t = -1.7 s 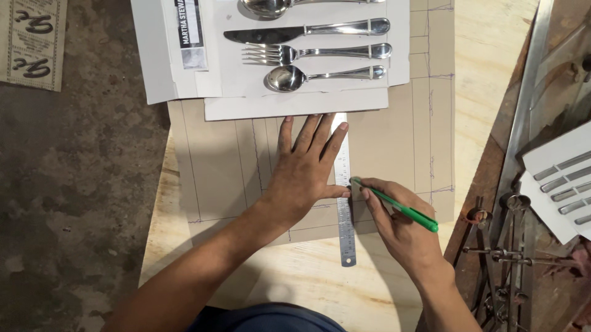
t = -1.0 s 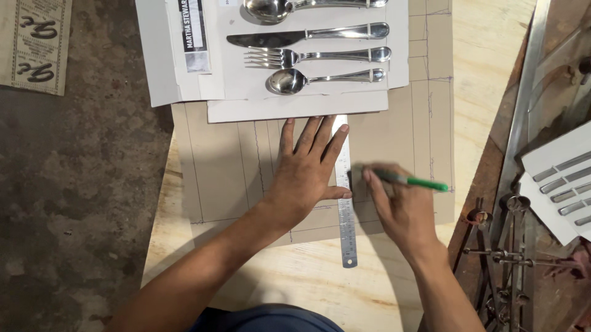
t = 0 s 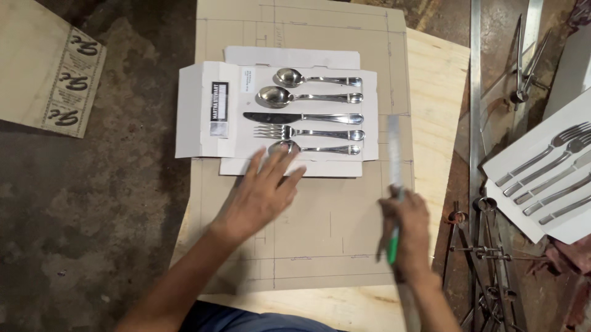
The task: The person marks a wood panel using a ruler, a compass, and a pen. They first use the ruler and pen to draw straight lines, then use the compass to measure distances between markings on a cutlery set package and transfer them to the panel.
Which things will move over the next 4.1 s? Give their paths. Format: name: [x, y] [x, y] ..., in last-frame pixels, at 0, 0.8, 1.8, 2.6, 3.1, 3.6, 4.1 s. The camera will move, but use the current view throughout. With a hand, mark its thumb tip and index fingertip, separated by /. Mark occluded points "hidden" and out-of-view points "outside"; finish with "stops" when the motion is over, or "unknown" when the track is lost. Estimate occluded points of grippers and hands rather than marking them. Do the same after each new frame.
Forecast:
green pen: [396, 231] [387, 178] stops
short steel ruler: [396, 189] [396, 145] stops
white cutlery set package: [284, 118] [285, 179] [280, 181] [275, 179] stops
metal compass with red thread: [458, 249] [458, 249] [451, 204] [434, 154] [314, 62] [317, 68] [312, 71]
left hand: [291, 191]/[300, 170] [288, 245]/[297, 231] [283, 247]/[292, 231] [275, 144]/[279, 135] [285, 150]/[283, 147] stops
right hand: [381, 211]/[376, 207] [473, 248]/[497, 236] [435, 199]/[455, 174] [457, 145]/[461, 139] [325, 62]/[332, 33] [327, 68]/[336, 41] [328, 70]/[332, 41]

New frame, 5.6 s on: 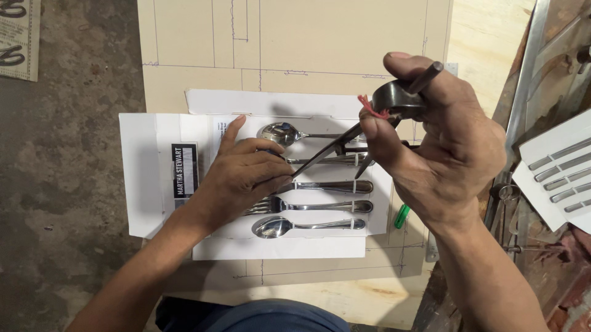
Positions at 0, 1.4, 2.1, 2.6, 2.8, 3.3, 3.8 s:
metal compass with red thread: [362, 136] [372, 135] [375, 120] [368, 112] [358, 98] [355, 103] [357, 104]
left hand: [290, 184]/[290, 177] [366, 183]/[364, 142] [377, 143]/[374, 142] [375, 135]/[370, 132] [371, 117]/[371, 119] [369, 119]/[366, 129] [370, 120]/[363, 131]
right hand: [369, 114]/[406, 67] [388, 99]/[423, 64] [469, 130]/[448, 92] [405, 119]/[404, 95] [389, 110]/[391, 88] [386, 116]/[385, 93] [387, 117]/[388, 94]

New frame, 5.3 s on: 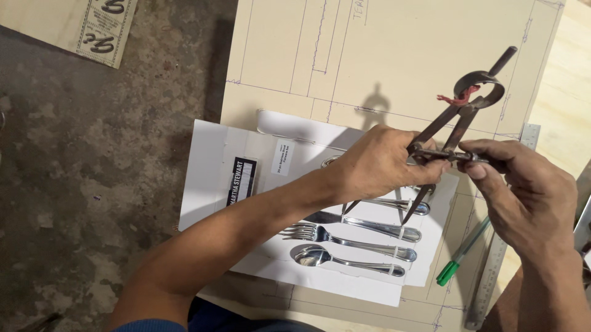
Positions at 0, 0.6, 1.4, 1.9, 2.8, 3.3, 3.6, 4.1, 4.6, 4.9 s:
white cutlery set package: [323, 215] [323, 215] [323, 215] [323, 215] [323, 215] [323, 215] [323, 215] [323, 215] [324, 217] [337, 208]
metal compass with red thread: [436, 148] [438, 148] [430, 142] [427, 143] [410, 143] [408, 148] [409, 146] [417, 160] [582, 211] [538, 198]
left hand: [443, 172]/[439, 168] [444, 173]/[440, 168] [440, 163]/[441, 158] [436, 167]/[439, 160] [421, 166]/[410, 170] [425, 171]/[427, 168] [424, 169]/[425, 167] [430, 190]/[430, 181] [357, 204]/[378, 141] [369, 186]/[384, 146]
right hand: [470, 166]/[470, 149] [468, 165]/[471, 152] [461, 160]/[466, 139] [460, 163]/[464, 141] [444, 165]/[450, 141] [438, 169]/[444, 153] [440, 169]/[448, 149] [444, 178]/[471, 140] outside [580, 149]/outside

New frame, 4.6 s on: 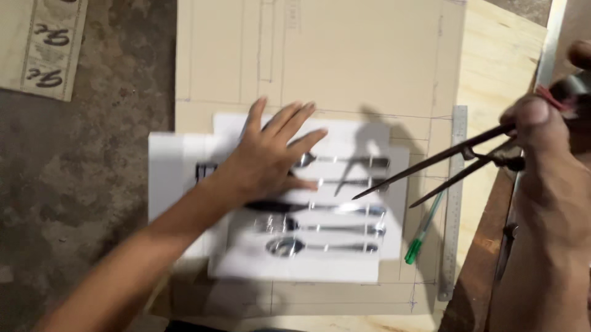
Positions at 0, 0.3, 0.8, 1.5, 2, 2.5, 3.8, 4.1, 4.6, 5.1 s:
white cutlery set package: [284, 203] [293, 189] [287, 202] [287, 202] [287, 202] [287, 202] [295, 220] [307, 162] stops
metal compass with red thread: [489, 148] [442, 135] [379, 114] [379, 120] [375, 123] [368, 129] [541, 291] [492, 323] [435, 295] [433, 279]
left hand: [317, 190]/[324, 130] [323, 170]/[328, 130] [318, 191]/[314, 188] [317, 197]/[312, 187] [335, 182]/[329, 154] [372, 151]/[376, 147] [312, 293]/[328, 255] [320, 225]/[336, 198] [343, 258]/[342, 251] [344, 258]/[343, 250]
right hand: [515, 115]/[537, 86] [454, 86]/[484, 53] [382, 54]/[397, 11] [376, 68]/[395, 23] [371, 76]/[393, 31] [375, 106]/[407, 35] [505, 268]/[544, 252] [498, 303]/[547, 283] [424, 255]/[465, 231] [423, 241]/[466, 230]

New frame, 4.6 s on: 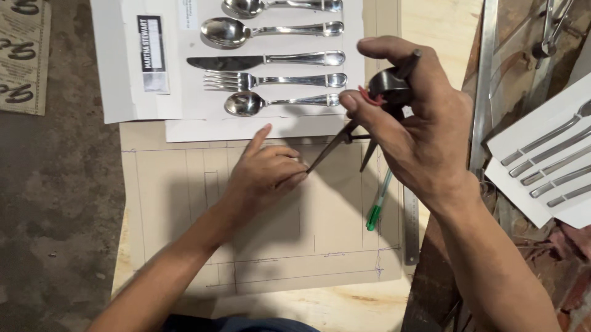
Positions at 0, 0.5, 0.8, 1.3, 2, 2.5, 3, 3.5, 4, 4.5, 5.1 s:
metal compass with red thread: [365, 131] [364, 121] [363, 119] [366, 122] [360, 133] [362, 133] [365, 136] [365, 138] [365, 150] [462, 188] [435, 206]
left hand: [305, 177]/[303, 170] [306, 176]/[304, 170] [305, 173]/[304, 167] [304, 172]/[304, 165] [304, 174]/[300, 170] [307, 184]/[306, 178] [307, 184]/[307, 178] [306, 185]/[306, 180] [309, 185]/[308, 180] [285, 177]/[291, 174] [282, 171]/[292, 171]
right hand: [346, 90]/[370, 44] [349, 88]/[376, 51] [358, 88]/[380, 50] [373, 98]/[396, 64] [362, 104]/[381, 74] [355, 99]/[377, 73] [361, 109]/[383, 79] [361, 111]/[383, 80] [369, 120]/[396, 93] [460, 162]/[484, 134] [416, 174]/[449, 159]

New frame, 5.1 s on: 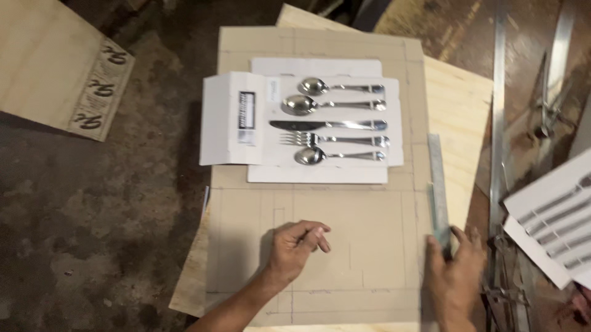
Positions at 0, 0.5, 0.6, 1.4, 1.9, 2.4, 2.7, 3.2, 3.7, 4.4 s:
green pen: [436, 219] [401, 276] [367, 291] [414, 324] [382, 272] [380, 272] [376, 270] [376, 268] [379, 268] [374, 241]
short steel ruler: [439, 198] [391, 238] [348, 256] [341, 256] [349, 232] [346, 221] [348, 217] [348, 212] [348, 208] [346, 205]
left hand: [321, 232]/[328, 233] [339, 242]/[334, 231] [341, 244]/[333, 219] [342, 290]/[345, 238] [336, 254]/[339, 198] [333, 255]/[336, 195] [334, 252]/[338, 192] stops
right hand: [429, 242]/[456, 229] [411, 294]/[421, 296] [381, 306]/[389, 306] [387, 278]/[387, 266] [352, 249]/[356, 245] [348, 247]/[352, 243] [346, 244]/[350, 239] [346, 243]/[350, 238] [346, 241]/[349, 240] [345, 218]/[350, 214]

